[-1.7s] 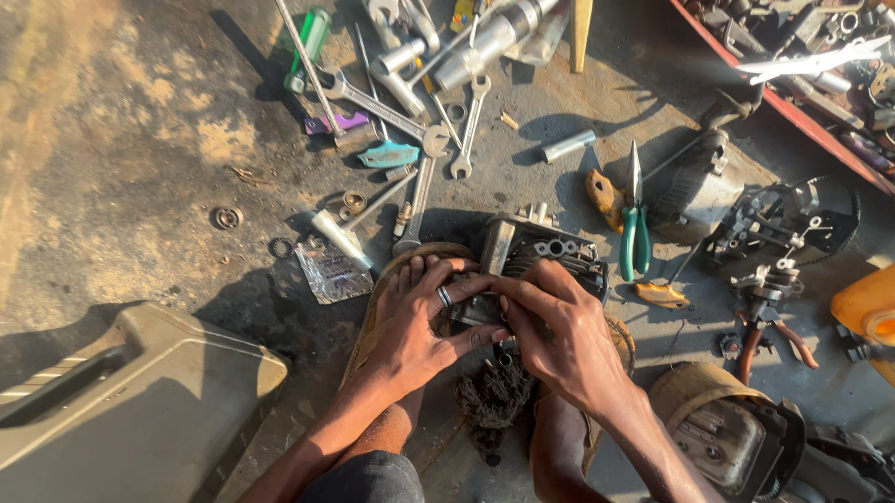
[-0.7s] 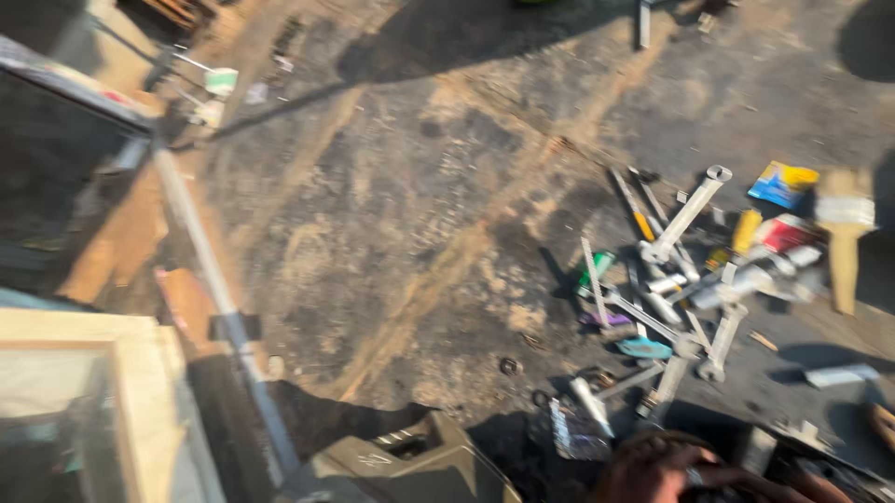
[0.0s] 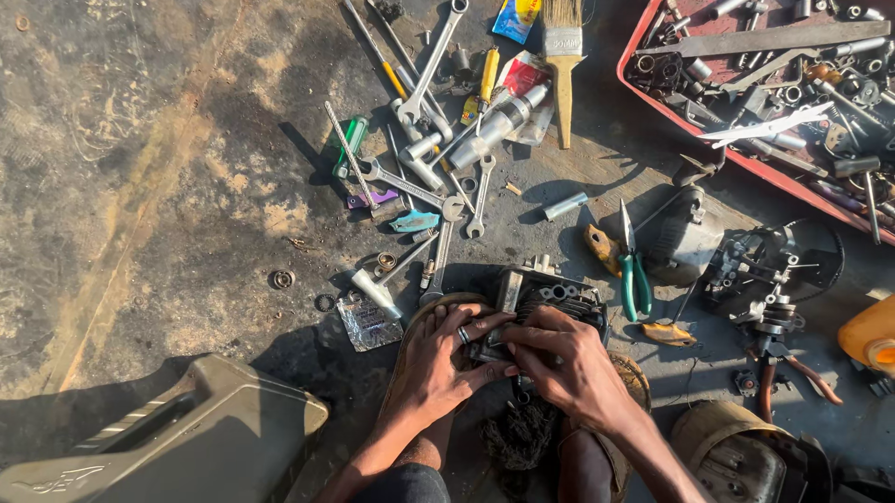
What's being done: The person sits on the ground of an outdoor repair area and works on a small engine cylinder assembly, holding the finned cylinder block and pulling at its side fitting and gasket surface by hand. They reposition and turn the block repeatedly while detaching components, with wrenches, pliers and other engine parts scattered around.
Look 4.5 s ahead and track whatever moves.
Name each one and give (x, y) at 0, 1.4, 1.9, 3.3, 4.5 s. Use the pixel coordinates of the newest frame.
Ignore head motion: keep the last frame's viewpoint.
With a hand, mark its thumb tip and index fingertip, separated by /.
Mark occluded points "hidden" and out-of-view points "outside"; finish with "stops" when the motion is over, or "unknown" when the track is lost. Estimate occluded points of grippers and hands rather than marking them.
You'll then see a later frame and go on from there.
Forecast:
finned engine cylinder block: (538, 319) (518, 321) (541, 322) stops
right hand: (522, 357)/(512, 340) (529, 334)/(520, 321) (611, 336)/(600, 321) (560, 388)/(555, 365) (557, 394)/(557, 378)

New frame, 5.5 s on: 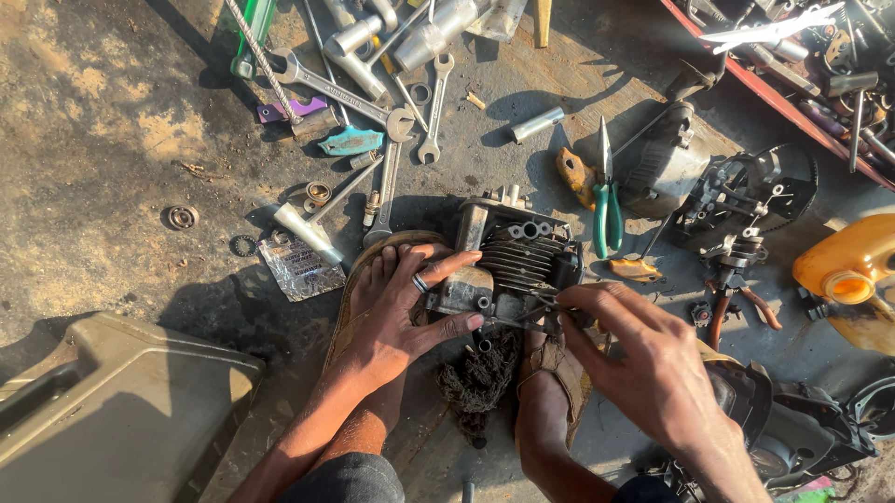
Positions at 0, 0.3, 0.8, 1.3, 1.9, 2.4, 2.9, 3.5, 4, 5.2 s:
right hand: (566, 332)/(565, 299) (535, 333)/(521, 299) (536, 324)/(539, 290) (545, 329)/(555, 292) (547, 321)/(557, 294) (548, 314)/(556, 292) (546, 316)/(548, 298) (540, 315)/(544, 296) (541, 323)/(540, 297) (540, 319)/(562, 286)

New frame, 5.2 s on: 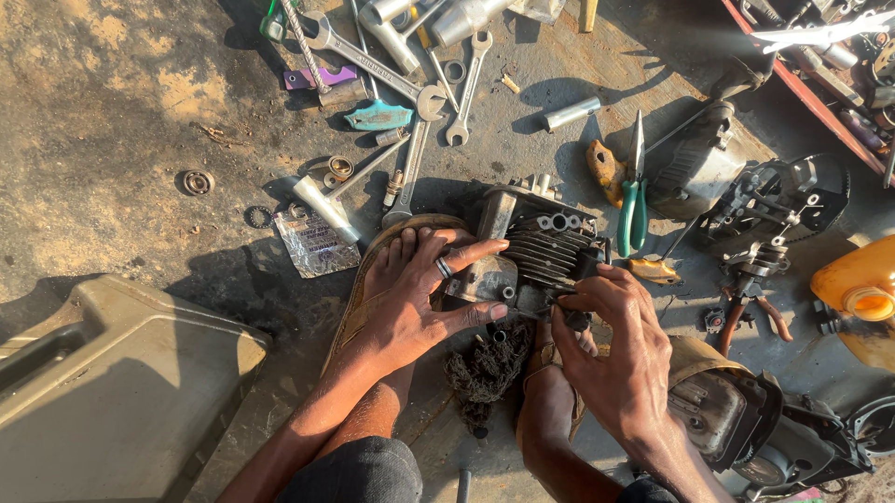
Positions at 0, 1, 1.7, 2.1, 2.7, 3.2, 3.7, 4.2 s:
right hand: (556, 314)/(584, 282) (567, 318)/(546, 262) (560, 319)/(560, 258) (576, 332)/(560, 276) (558, 312)/(555, 283) (562, 319)/(551, 296) (571, 323)/(566, 295) (570, 318)/(568, 290)

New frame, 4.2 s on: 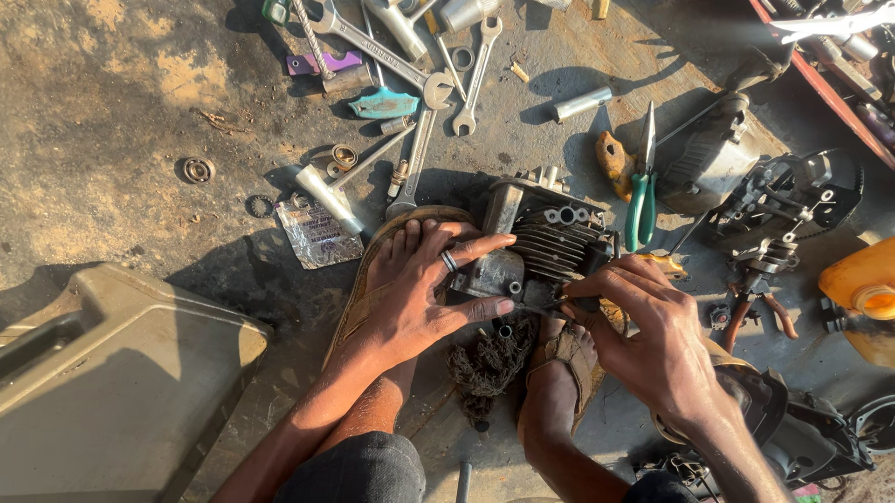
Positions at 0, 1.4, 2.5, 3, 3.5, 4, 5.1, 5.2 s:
finned engine cylinder block: (538, 249) (538, 249) (537, 253) (526, 257) (493, 256) (484, 254) (489, 237) (492, 237)
thin metal wire pin: hidden (590, 307) (614, 304) (603, 299) (564, 302) (577, 302) (523, 307) (518, 309)
left hand: (508, 321)/(507, 239) (512, 321)/(505, 239) (506, 320)/(504, 240) (486, 312)/(487, 243) (449, 303)/(452, 242) (441, 296)/(436, 237) (437, 269)/(434, 224) (439, 269)/(438, 225)
right hand: (576, 313)/(574, 285) (611, 313)/(621, 295) (631, 312)/(640, 294) (628, 311)/(626, 299) (586, 322)/(582, 304) (590, 317)/(592, 306) (533, 323)/(534, 306) (529, 328)/(528, 311)

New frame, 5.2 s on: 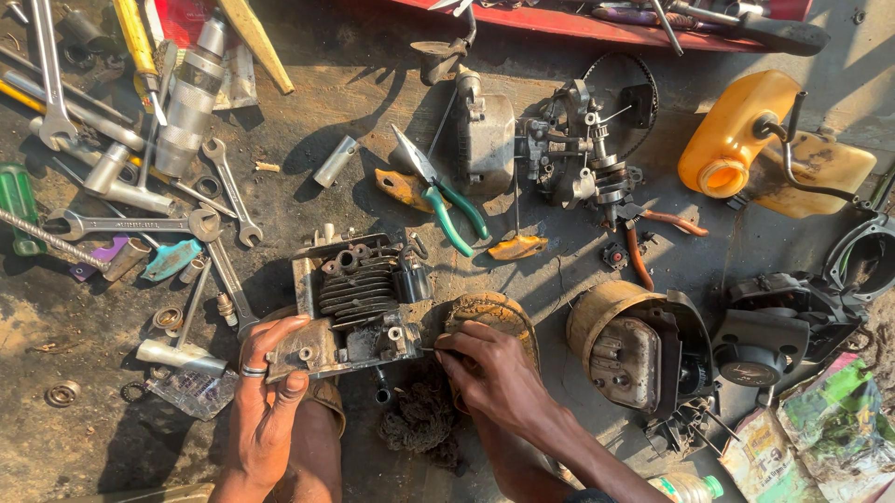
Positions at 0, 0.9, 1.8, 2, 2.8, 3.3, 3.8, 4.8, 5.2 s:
thin metal wire pin: (428, 348) (430, 335) (442, 332) (437, 330) (441, 333) (443, 336) hidden hidden hidden
left hand: (299, 369)/(300, 320) (309, 374)/(309, 320) (317, 370)/(315, 317) stops
right hand: (445, 360)/(440, 343) (450, 347)/(443, 330) (474, 345)/(451, 324) (474, 347)/(452, 326) (468, 345)/(448, 327) (468, 345)/(448, 329) (477, 348)/(453, 331) (478, 355)/(455, 340) (472, 353)/(459, 345)

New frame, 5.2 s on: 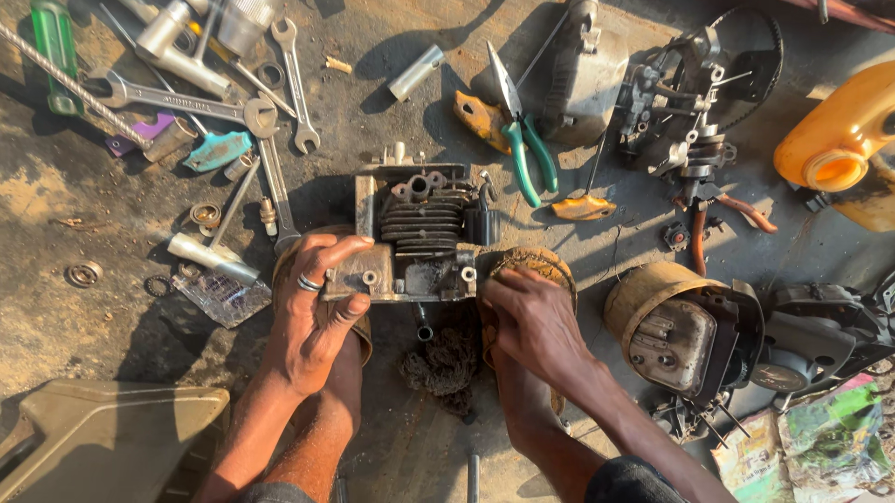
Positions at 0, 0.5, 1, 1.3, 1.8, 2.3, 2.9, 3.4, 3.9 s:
finned engine cylinder block: (417, 233) (417, 235) (418, 237) (418, 236) (419, 235) (417, 235) (416, 236) (414, 235) (396, 234)
left hand: (367, 301)/(366, 245) (368, 301)/(368, 244) (370, 304)/(368, 245) (370, 304)/(367, 245) (371, 303)/(369, 244) (371, 302)/(369, 244) (367, 304)/(369, 245) (363, 303)/(363, 247) (337, 294)/(340, 243)
right hand: (503, 309)/(492, 298) (505, 309)/(492, 296) (507, 311)/(493, 295) (508, 313)/(492, 295) (512, 314)/(485, 289) (513, 315)/(489, 291) (503, 299)/(491, 283) (495, 295)/(484, 280) (484, 310)/(480, 298)

